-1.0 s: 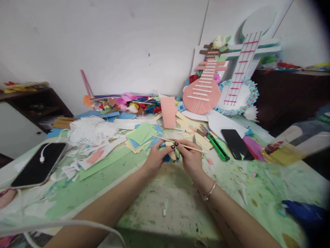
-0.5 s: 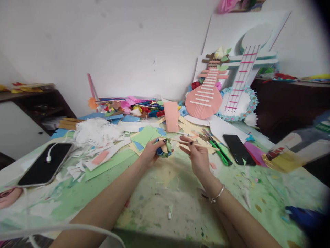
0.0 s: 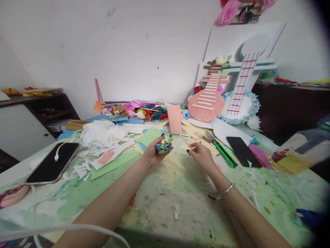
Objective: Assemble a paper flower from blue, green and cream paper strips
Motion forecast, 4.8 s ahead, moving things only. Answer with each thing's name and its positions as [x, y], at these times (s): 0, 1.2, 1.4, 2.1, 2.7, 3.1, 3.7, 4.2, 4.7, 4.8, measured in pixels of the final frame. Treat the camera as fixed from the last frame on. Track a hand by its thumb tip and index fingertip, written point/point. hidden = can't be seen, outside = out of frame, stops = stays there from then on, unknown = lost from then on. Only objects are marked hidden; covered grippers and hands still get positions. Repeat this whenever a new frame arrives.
blue, green and cream paper flower: [164, 145] [176, 151] [178, 154] [178, 156] [176, 154] [178, 157] [180, 156] stops
thin wooden stick: [190, 147] [194, 166] [194, 166] hidden hidden hidden hidden hidden hidden hidden
left hand: [164, 136]/[170, 139] [182, 155]/[179, 142] [184, 160]/[180, 147] [184, 162]/[180, 149] [180, 150]/[180, 148] [176, 151]/[180, 144] [175, 152]/[176, 150] [176, 152]/[176, 152] [176, 150]/[178, 150] [177, 151]/[180, 147]
right hand: [191, 149]/[190, 148] [187, 147]/[184, 144] [186, 149]/[182, 144] [188, 148]/[184, 147] [181, 152]/[180, 141] [180, 153]/[178, 143] [181, 158]/[177, 151] [180, 158]/[179, 150] [181, 158]/[181, 146] [182, 157]/[182, 146]

